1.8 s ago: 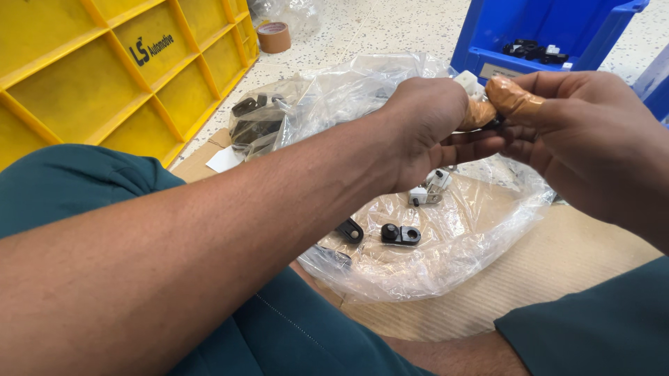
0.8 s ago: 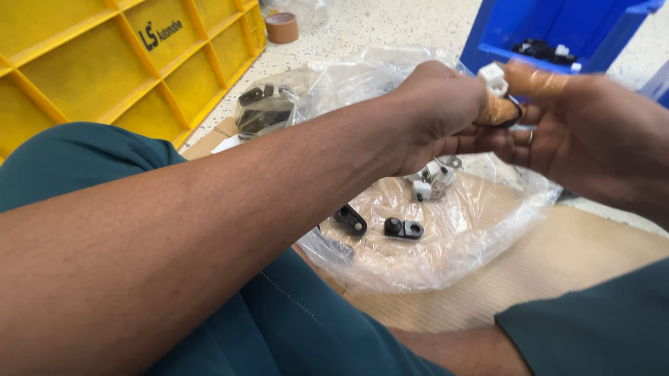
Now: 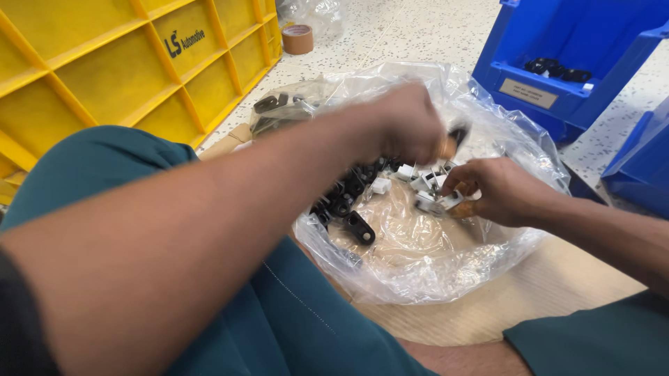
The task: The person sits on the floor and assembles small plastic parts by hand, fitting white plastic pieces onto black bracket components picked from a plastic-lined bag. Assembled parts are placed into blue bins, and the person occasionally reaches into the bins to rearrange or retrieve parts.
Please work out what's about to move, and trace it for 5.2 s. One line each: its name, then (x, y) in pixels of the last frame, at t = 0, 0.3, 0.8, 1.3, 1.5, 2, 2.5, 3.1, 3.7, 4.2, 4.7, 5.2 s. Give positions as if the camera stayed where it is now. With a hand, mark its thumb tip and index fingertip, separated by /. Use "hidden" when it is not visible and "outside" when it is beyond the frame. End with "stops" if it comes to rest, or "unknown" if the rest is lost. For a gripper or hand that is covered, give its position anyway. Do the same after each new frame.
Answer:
black bracket cover: (456, 138) (451, 57) (497, 81) (518, 68) (548, 68) (515, 113) (518, 93) (509, 101) (534, 107) (544, 112) (490, 86) (520, 125)
white plastic piece with metal tab: (450, 198) (516, 92) (511, 105) (537, 81) (536, 105) (530, 81) (516, 71) (510, 78) (549, 87) (557, 88) (504, 70) (502, 85)
left hand: (440, 154)/(435, 148) (455, 80)/(463, 59) (479, 113)/(487, 87) (493, 88)/(500, 77) (515, 78)/(523, 58) (492, 103)/(501, 100) (491, 81)/(500, 81) (499, 79)/(513, 86) (533, 65)/(535, 84) (539, 78)/(539, 90) (511, 92)/(508, 94) (501, 98)/(518, 117)
right hand: (456, 213)/(448, 191) (538, 107)/(518, 85) (526, 102)/(511, 92) (554, 88)/(531, 75) (550, 85)/(516, 91) (534, 86)/(525, 77) (548, 85)/(525, 80) (541, 62)/(514, 69) (558, 47)/(528, 54) (550, 47)/(517, 60) (550, 88)/(522, 90) (531, 89)/(522, 95)

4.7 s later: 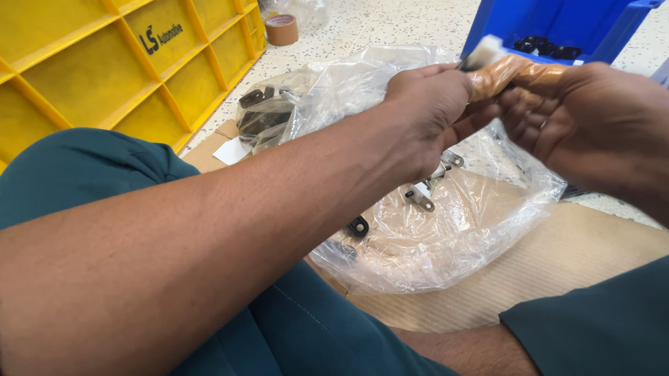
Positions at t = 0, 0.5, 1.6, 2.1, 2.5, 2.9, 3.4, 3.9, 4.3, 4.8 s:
black bracket cover: (469, 69) (501, 107) hidden hidden hidden hidden hidden hidden hidden hidden
white plastic piece with metal tab: (485, 52) (483, 68) hidden hidden hidden hidden hidden hidden hidden hidden
black bracket cover: (358, 225) (358, 225) (358, 225) (365, 221) (453, 109) (477, 79) (510, 58) (497, 94) (494, 91) (497, 108)
white plastic piece with metal tab: (420, 195) (420, 195) (420, 195) (429, 200) (495, 138) (513, 91) (520, 84) (513, 74) (508, 53) (501, 84)
left hand: (492, 74)/(489, 77) (482, 81)/(500, 99) (435, 90)/(426, 94) (359, 208)/(363, 203) (451, 102)/(457, 116) (464, 101)/(471, 92) (485, 92)/(485, 73) (487, 83)/(500, 99) (473, 83)/(487, 71) (481, 80)/(499, 92)
right hand: (530, 69)/(503, 72) (512, 70)/(504, 78) (543, 32)/(526, 42) (425, 209)/(422, 190) (506, 128)/(490, 128) (525, 105)/(518, 84) (528, 76)/(501, 80) (521, 85)/(514, 66) (525, 78)/(508, 77) (534, 46)/(507, 62)

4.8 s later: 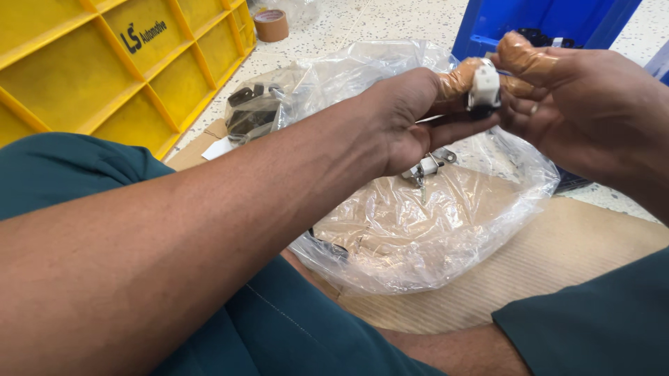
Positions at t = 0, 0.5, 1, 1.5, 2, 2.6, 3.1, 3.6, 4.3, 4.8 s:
black bracket cover: (481, 108) (497, 97) (504, 107) (474, 88) (487, 106) (514, 104) hidden hidden hidden hidden
white plastic piece with metal tab: (485, 82) (510, 74) (522, 85) (488, 74) (470, 79) (491, 69) hidden hidden hidden hidden
white plastic piece with metal tab: hidden hidden hidden hidden hidden hidden hidden (412, 170) (471, 180) (471, 179)
left hand: (466, 78)/(485, 90) (499, 51)/(511, 67) (509, 65)/(508, 82) (471, 34)/(481, 82) (492, 92)/(493, 104) (503, 80)/(514, 104) (435, 106)/(420, 107) (335, 180)/(337, 165) (360, 179)/(327, 122) (396, 187)/(364, 159)
right hand: (517, 44)/(491, 60) (531, 40)/(488, 50) (520, 25)/(481, 51) (511, 46)/(489, 64) (504, 72)/(486, 81) (506, 52)/(482, 66) (559, 9)/(529, 29) (407, 188)/(404, 162) (476, 181)/(469, 178) (478, 188)/(463, 175)

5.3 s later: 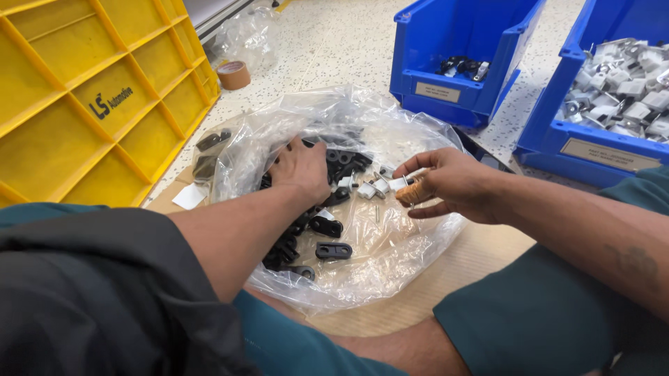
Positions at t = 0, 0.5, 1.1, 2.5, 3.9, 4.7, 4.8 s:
white plastic piece with metal tab: (399, 185) (401, 179) (436, 114) (415, 112) (412, 121) (422, 112) (421, 114)
black bracket cover: hidden hidden (346, 213) (394, 107) (408, 136) (415, 130) (416, 132)
black bracket cover: (326, 226) (375, 226) stops
left hand: (319, 186)/(318, 154) (383, 208)/(366, 175) (340, 217)/(349, 211) (389, 124)/(397, 116) (391, 120)/(400, 123) (398, 103)/(411, 115) (401, 105)/(411, 118)
right hand: (403, 193)/(398, 182) (412, 184)/(403, 173) (444, 112)/(433, 106) (420, 122)/(410, 107) (434, 106)/(415, 103) (434, 106)/(413, 104) (434, 94)/(411, 101)

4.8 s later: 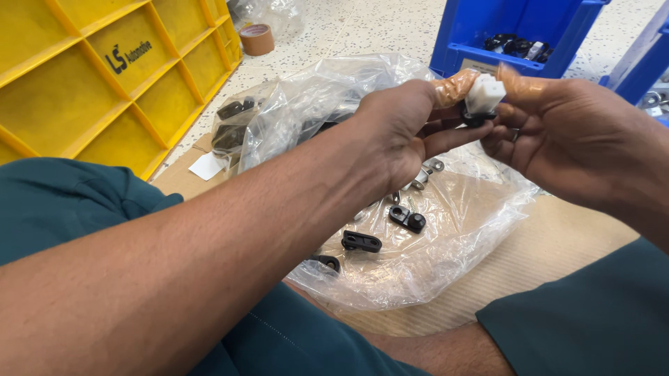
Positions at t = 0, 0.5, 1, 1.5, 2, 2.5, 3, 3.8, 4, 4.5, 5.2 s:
white plastic piece with metal tab: (485, 95) (493, 86) (507, 88) (509, 114) (493, 95) (506, 93) (462, 84) (466, 86) (478, 93) (504, 17) hidden
black bracket cover: (475, 117) (488, 109) (497, 112) (499, 137) (490, 116) (500, 118) (446, 92) (487, 120) (499, 127) (491, 40) hidden
left hand: (463, 83)/(470, 100) (478, 80)/(496, 86) (487, 74)/(501, 87) (487, 95)/(491, 109) (469, 87)/(485, 105) (486, 77)/(503, 94) (481, 105)/(467, 94) (466, 100)/(476, 109) (484, 108)/(499, 112) (440, 109)/(432, 115) (360, 183)/(368, 170)
right hand: (508, 72)/(473, 79) (520, 45)/(474, 71) (507, 37)/(460, 69) (481, 72)/(445, 78) (524, 68)/(495, 89) (532, 55)/(495, 75) (511, 87)/(485, 93) (497, 79)/(480, 98) (500, 88)/(482, 85) (529, 37)/(512, 42) (394, 206)/(399, 177)

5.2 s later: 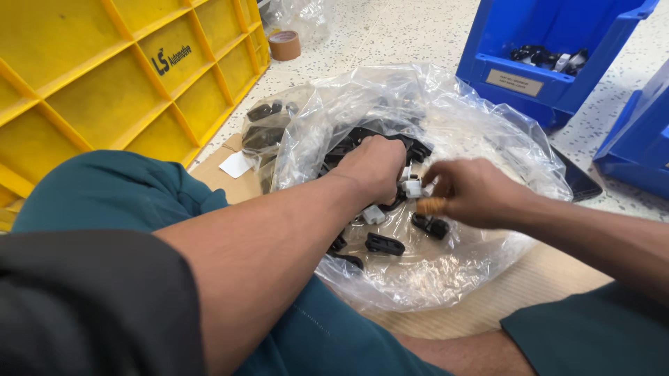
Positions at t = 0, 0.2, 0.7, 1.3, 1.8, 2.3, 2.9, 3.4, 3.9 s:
black bracket cover: hidden hidden (443, 129) (460, 138) (472, 117) (503, 121) (484, 135) (489, 137) (502, 120)
white plastic piece with metal tab: (413, 188) (416, 190) (516, 127) (486, 130) (494, 130) (516, 121) (500, 107) (497, 118) (514, 99)
left hand: (384, 187)/(392, 176) (396, 157)/(394, 150) (442, 130)/(439, 137) (464, 123)/(462, 133) (462, 135)/(470, 127) (470, 130)/(471, 124) (465, 131)/(478, 116) (484, 108)/(489, 126) (489, 92)/(500, 103)
right hand: (417, 211)/(423, 184) (413, 208)/(406, 182) (519, 126)/(506, 119) (492, 150)/(479, 118) (514, 136)/(489, 132) (519, 129)/(502, 126) (512, 117)/(495, 107) (522, 93)/(497, 95) (526, 93)/(504, 83)

